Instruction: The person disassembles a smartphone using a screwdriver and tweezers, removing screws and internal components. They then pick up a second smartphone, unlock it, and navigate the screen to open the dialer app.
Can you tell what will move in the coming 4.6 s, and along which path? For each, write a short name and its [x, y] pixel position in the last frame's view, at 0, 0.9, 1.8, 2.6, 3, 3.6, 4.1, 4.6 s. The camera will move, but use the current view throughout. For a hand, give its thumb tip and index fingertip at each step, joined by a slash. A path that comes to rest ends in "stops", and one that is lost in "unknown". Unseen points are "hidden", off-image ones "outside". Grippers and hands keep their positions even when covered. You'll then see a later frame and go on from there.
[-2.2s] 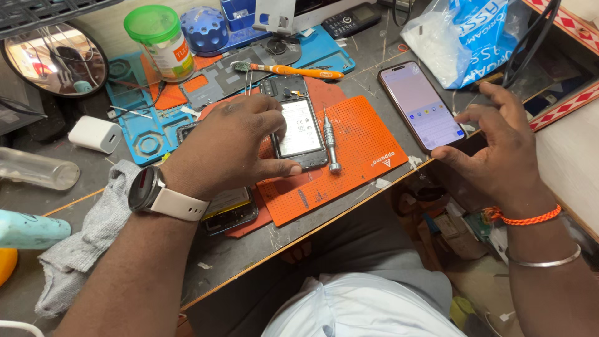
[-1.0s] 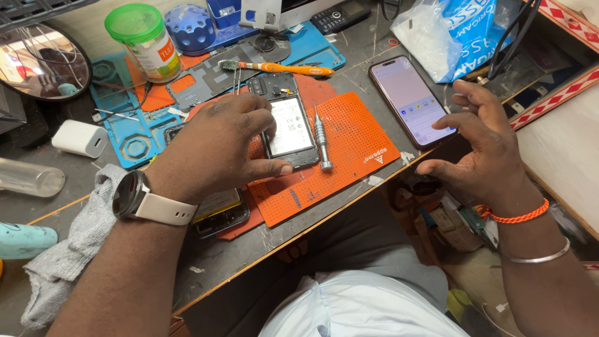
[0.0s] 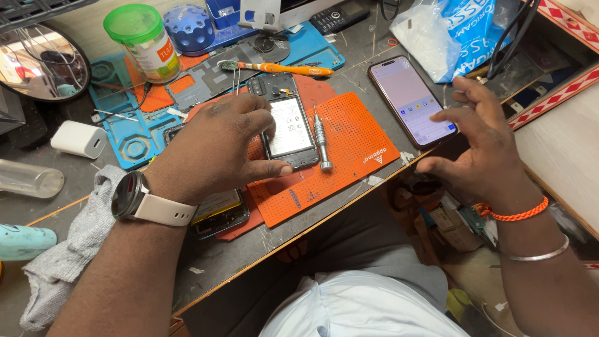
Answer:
silver precision screwdriver: [321, 139] [321, 139] [321, 139] [321, 139] [321, 139] [325, 139] [339, 129] [363, 109]
left hand: [288, 176]/[267, 132] [285, 174]/[265, 134] [279, 189]/[254, 148] [278, 186]/[257, 141] [280, 185]/[258, 142] [280, 187]/[262, 139] stops
right hand: [417, 173]/[439, 121] [426, 160]/[461, 124] [307, 171]/[331, 129] [300, 179]/[312, 142] [300, 175]/[315, 143] [323, 181]/[321, 154] [343, 147]/[342, 137] [349, 105]/[353, 79]

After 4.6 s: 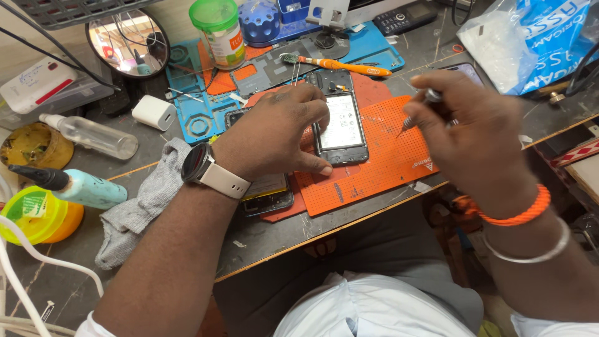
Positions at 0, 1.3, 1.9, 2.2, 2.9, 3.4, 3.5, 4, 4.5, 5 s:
silver precision screwdriver: [418, 110] [383, 126] [379, 130] [377, 131] [381, 134] [380, 132] [385, 129] [383, 131] [382, 130] [390, 127]
left hand: [327, 178]/[318, 131] [327, 178]/[322, 128] [326, 181]/[321, 129] [325, 179]/[318, 130] [325, 179]/[317, 131] [325, 179]/[317, 131] [324, 178]/[319, 131] [326, 178]/[318, 129] [321, 176]/[314, 127] [238, 53]/[199, 57]
right hand: [408, 104]/[416, 79] [376, 147]/[376, 90] [373, 140]/[366, 97] [381, 143]/[363, 90] [384, 143]/[376, 99] [375, 154]/[382, 99] [370, 135]/[377, 85] [372, 141]/[378, 82] [369, 138]/[376, 85] [379, 142]/[394, 88]

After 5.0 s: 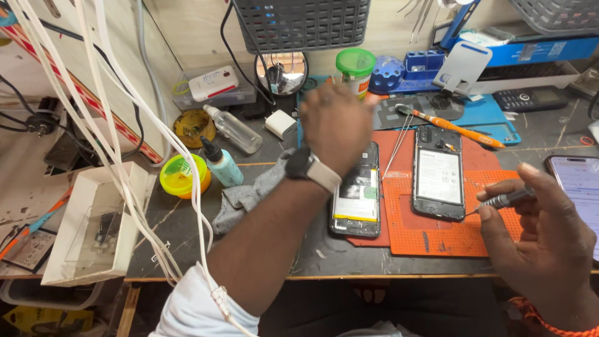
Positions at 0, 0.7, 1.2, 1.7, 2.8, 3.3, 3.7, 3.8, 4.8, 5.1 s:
silver precision screwdriver: [502, 200] [505, 203] [503, 206] [504, 210] [500, 201] [503, 199] [509, 191] [508, 192] [452, 187] [449, 186]
left hand: [376, 99]/[342, 95] [355, 108]/[305, 92] [353, 109]/[303, 89] [355, 109]/[305, 90] [387, 109]/[363, 100] [441, 179]/[417, 171] [448, 217]/[442, 205] [443, 219]/[437, 205] [404, 215]/[408, 196] [404, 216]/[408, 197]
right hand: [487, 209]/[523, 164] [488, 213]/[525, 168] [488, 216]/[521, 170] [488, 222]/[519, 178] [488, 209]/[507, 164] [490, 213]/[512, 165] [493, 201]/[546, 160] [495, 201]/[549, 159] [442, 198]/[465, 154] [442, 198]/[458, 154]

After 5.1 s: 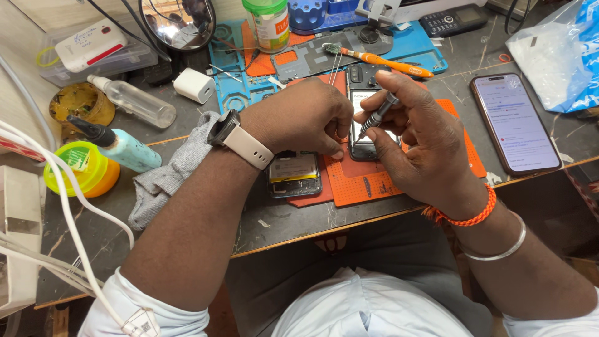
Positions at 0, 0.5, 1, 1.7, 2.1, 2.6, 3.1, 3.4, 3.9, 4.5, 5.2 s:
silver precision screwdriver: [375, 117] [371, 120] [363, 118] [363, 113] [363, 116] [365, 114] [382, 105] [386, 112] [380, 122] [360, 133] [365, 130]
left hand: [339, 159]/[340, 138] [338, 159]/[337, 139] [334, 158]/[333, 139] [335, 159]/[334, 139] [335, 157]/[333, 138] [335, 159]/[334, 138] [341, 147]/[347, 139] [344, 155]/[344, 140] [341, 149]/[344, 136] [335, 150]/[350, 129] [337, 150]/[357, 132]
right hand: [371, 131]/[379, 77] [368, 131]/[367, 78] [361, 130]/[354, 87] [355, 126]/[351, 79] [350, 131]/[358, 79] [358, 125]/[360, 74] [376, 123]/[403, 61] [379, 128]/[405, 67] [376, 138]/[390, 80] [363, 148]/[349, 110] [357, 138]/[357, 98]

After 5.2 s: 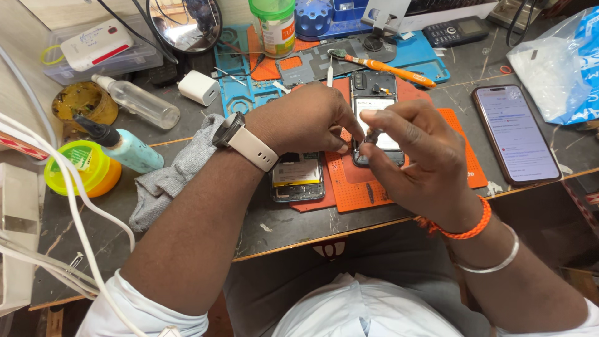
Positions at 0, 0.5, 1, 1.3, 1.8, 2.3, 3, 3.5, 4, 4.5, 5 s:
silver precision screwdriver: [371, 138] [371, 138] [372, 137] [369, 138] [402, 116] [390, 130] [376, 137] [374, 135] [405, 116] [455, 114] [410, 145]
left hand: [341, 156]/[360, 139] [340, 157]/[358, 139] [340, 154]/[353, 137] [339, 155]/[361, 141] [353, 164]/[364, 146] [342, 158]/[357, 144] [343, 157]/[356, 144] [342, 158]/[355, 142] [348, 167]/[353, 147] [347, 170]/[341, 154] [348, 161]/[363, 137]
right hand: [362, 145]/[364, 106] [370, 148]/[368, 105] [367, 149]/[370, 104] [361, 159]/[374, 106] [393, 133]/[429, 82] [382, 146]/[402, 89] [362, 151]/[374, 106] [360, 148]/[375, 95] [393, 132]/[431, 77] [440, 129]/[439, 91] [399, 173]/[401, 153]

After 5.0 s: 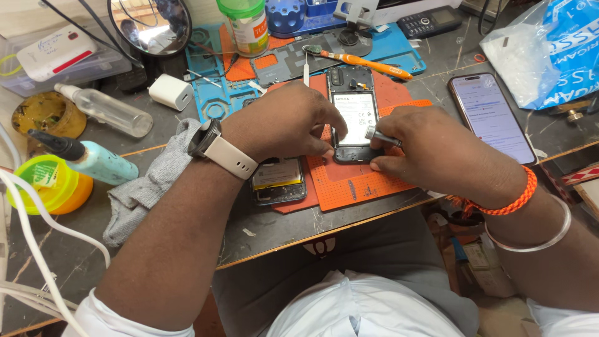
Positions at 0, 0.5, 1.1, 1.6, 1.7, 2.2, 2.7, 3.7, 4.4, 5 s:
silver precision screwdriver: [387, 139] [370, 133] [434, 112] [456, 114] [465, 114] [465, 143] [433, 128] [429, 150] [399, 183] [388, 182]
small black phone bottom cover plate: [357, 154] [354, 153] [391, 127] [407, 122] stops
left hand: [326, 158]/[340, 134] [329, 158]/[339, 134] [328, 156]/[341, 136] [332, 154]/[342, 135] [332, 153]/[339, 135] [338, 143]/[340, 134] [340, 142]/[340, 134] [357, 168]/[346, 147] [361, 164]/[345, 152] [362, 163]/[349, 153]
right hand: [378, 168]/[379, 148] [374, 163]/[385, 147] [410, 149]/[429, 138] [450, 94]/[448, 117] [478, 94]/[457, 114] [494, 120]/[460, 142] [410, 144]/[404, 133] [425, 151]/[425, 128] [390, 179]/[388, 168] [386, 190]/[375, 183]

